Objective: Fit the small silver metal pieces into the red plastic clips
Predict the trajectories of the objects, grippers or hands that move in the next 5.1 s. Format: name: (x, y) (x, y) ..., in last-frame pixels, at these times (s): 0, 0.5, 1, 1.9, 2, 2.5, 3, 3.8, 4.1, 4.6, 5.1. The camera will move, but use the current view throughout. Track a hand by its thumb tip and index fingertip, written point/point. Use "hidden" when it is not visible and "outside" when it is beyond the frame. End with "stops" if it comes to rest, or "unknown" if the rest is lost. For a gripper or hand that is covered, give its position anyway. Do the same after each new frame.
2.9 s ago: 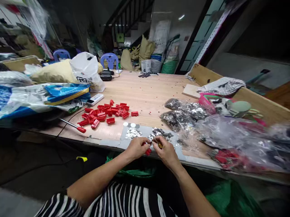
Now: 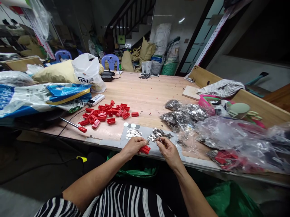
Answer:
red plastic clip: (145, 149) (146, 147) (142, 145) (136, 149) (136, 150) (135, 150) (137, 158) (127, 154) (121, 151) (119, 148) (123, 149)
small yellow-handled screwdriver: (159, 142) (160, 143) (162, 144) (148, 151) (147, 151) (150, 146) (143, 151) (136, 148) (136, 147) (134, 146) (133, 144)
left hand: (149, 142)/(148, 145) (149, 140)/(149, 141) (145, 142)/(142, 142) (137, 150)/(140, 139) (137, 151)/(140, 140) (138, 152)/(137, 141) (139, 157)/(142, 153) (128, 158)/(124, 150) (123, 155)/(119, 147) (122, 152)/(120, 144) (124, 152)/(126, 143)

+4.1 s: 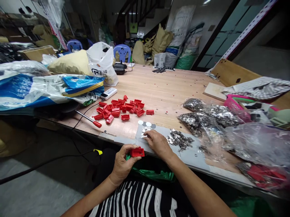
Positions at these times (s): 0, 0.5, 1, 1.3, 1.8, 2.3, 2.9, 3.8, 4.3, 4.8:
red plastic clip: (138, 153) (135, 149) (140, 151) (141, 149) (142, 149) (141, 144) (142, 144) hidden hidden (145, 149)
small yellow-handled screwdriver: (154, 150) (153, 148) (151, 146) (153, 148) (154, 146) (153, 149) (147, 149) hidden hidden hidden
left hand: (140, 156)/(135, 148) (139, 153)/(137, 145) (142, 154)/(144, 145) (144, 155)/(146, 144) (144, 153)/(142, 140) (143, 148)/(147, 139) (143, 147)/(148, 139) unknown
right hand: (146, 137)/(144, 135) (144, 136)/(143, 135) (144, 148)/(147, 147) (145, 149)/(149, 147) (150, 147)/(150, 148) (152, 149)/(148, 148) (150, 149)/(146, 149) unknown

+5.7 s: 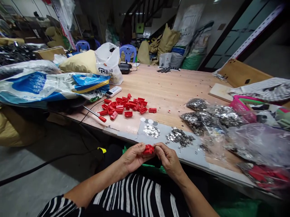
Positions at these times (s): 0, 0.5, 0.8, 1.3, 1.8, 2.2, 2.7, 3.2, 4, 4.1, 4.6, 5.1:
red plastic clip: (129, 114) (129, 114) (129, 114) (129, 114) (139, 125) (146, 135) (151, 145) (153, 151) stops
small yellow-handled screwdriver: (157, 148) (177, 146) (171, 144) (171, 146) (173, 144) (169, 143) (162, 143) (164, 149) (169, 147) (169, 148) (164, 148) (164, 145)
left hand: (146, 146)/(146, 147) (153, 163)/(155, 157) (146, 140)/(148, 136) (131, 117)/(130, 112) (138, 128)/(141, 119) (148, 138)/(148, 129) (149, 143)/(153, 139) (152, 146)/(156, 146) (151, 147)/(154, 145) (151, 146)/(153, 144) (152, 147)/(151, 145) (150, 146)/(150, 144)
right hand: (155, 148)/(151, 149) (172, 145)/(171, 144) (168, 144)/(168, 144) (167, 145)/(166, 145) (167, 143)/(167, 143) (163, 141)/(162, 141) (158, 143)/(155, 141) (160, 148)/(156, 148) (162, 146)/(159, 146) (161, 146)/(160, 147) (158, 148)/(158, 152) (160, 146)/(160, 149)

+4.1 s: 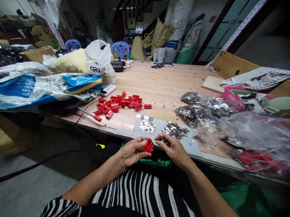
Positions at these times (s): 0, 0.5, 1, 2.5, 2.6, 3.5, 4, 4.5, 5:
small yellow-handled screwdriver: (164, 141) (159, 142) (159, 139) (158, 142) (159, 142) (159, 142) (157, 142) (159, 140) (157, 141)
right hand: (156, 140)/(155, 141) (153, 142)/(154, 146) (155, 140)/(155, 143) (153, 143)/(155, 147) (154, 142)/(154, 146) (155, 143)/(155, 146) (155, 144)/(156, 147) (154, 142)/(154, 144) (153, 140)/(153, 143)

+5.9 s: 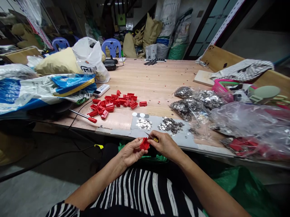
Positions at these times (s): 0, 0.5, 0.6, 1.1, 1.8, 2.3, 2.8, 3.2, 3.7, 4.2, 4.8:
red plastic clip: (145, 144) (145, 143) (145, 143) (145, 142) (145, 143) (146, 145) (147, 145) (147, 146) (148, 145) (144, 140) (136, 133)
left hand: (143, 140)/(144, 139) (143, 140)/(144, 138) (143, 140)/(144, 138) (143, 139)/(144, 137) (144, 140)/(145, 138) (145, 141)/(145, 140) (145, 141)/(145, 140) (147, 141)/(146, 140) (148, 139)/(148, 137) (147, 144)/(147, 138) (137, 135)/(135, 127)
right hand: (149, 140)/(150, 141) (149, 138)/(151, 141) (150, 138)/(152, 141) (150, 137)/(153, 141) (151, 138)/(154, 141) (150, 140)/(152, 142) (151, 139)/(153, 142) (151, 141)/(154, 144) (151, 139)/(154, 142) (149, 139)/(151, 143) (150, 128)/(151, 130)

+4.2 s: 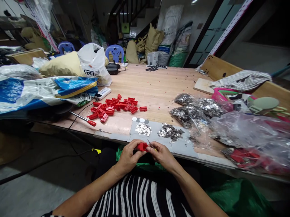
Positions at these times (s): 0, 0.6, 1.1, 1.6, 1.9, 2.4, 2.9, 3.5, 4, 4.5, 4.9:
red plastic clip: (142, 146) (134, 138) (135, 139) (135, 139) (135, 140) (136, 139) (139, 139) (143, 141) (143, 140) (141, 138) (140, 138)
small yellow-handled screwdriver: (151, 145) hidden hidden hidden (155, 134) (156, 133) (157, 133) (154, 140) (158, 136) (154, 144) (149, 144)
left hand: (145, 151)/(146, 144) (136, 141)/(134, 132) (136, 141)/(135, 131) (136, 141)/(136, 132) (137, 142)/(136, 133) (137, 141)/(136, 132) (143, 142)/(139, 134) (148, 145)/(145, 137) (148, 145)/(143, 135) (144, 143)/(145, 133) (144, 143)/(146, 134)
right hand: (147, 145)/(149, 149) (149, 134)/(150, 135) (149, 134)/(150, 135) (150, 135)/(150, 135) (152, 133)/(151, 134) (151, 133)/(149, 133) (150, 134)/(151, 133) (148, 139)/(146, 136) (153, 137)/(151, 136) (152, 144)/(149, 142) (150, 144)/(146, 144)

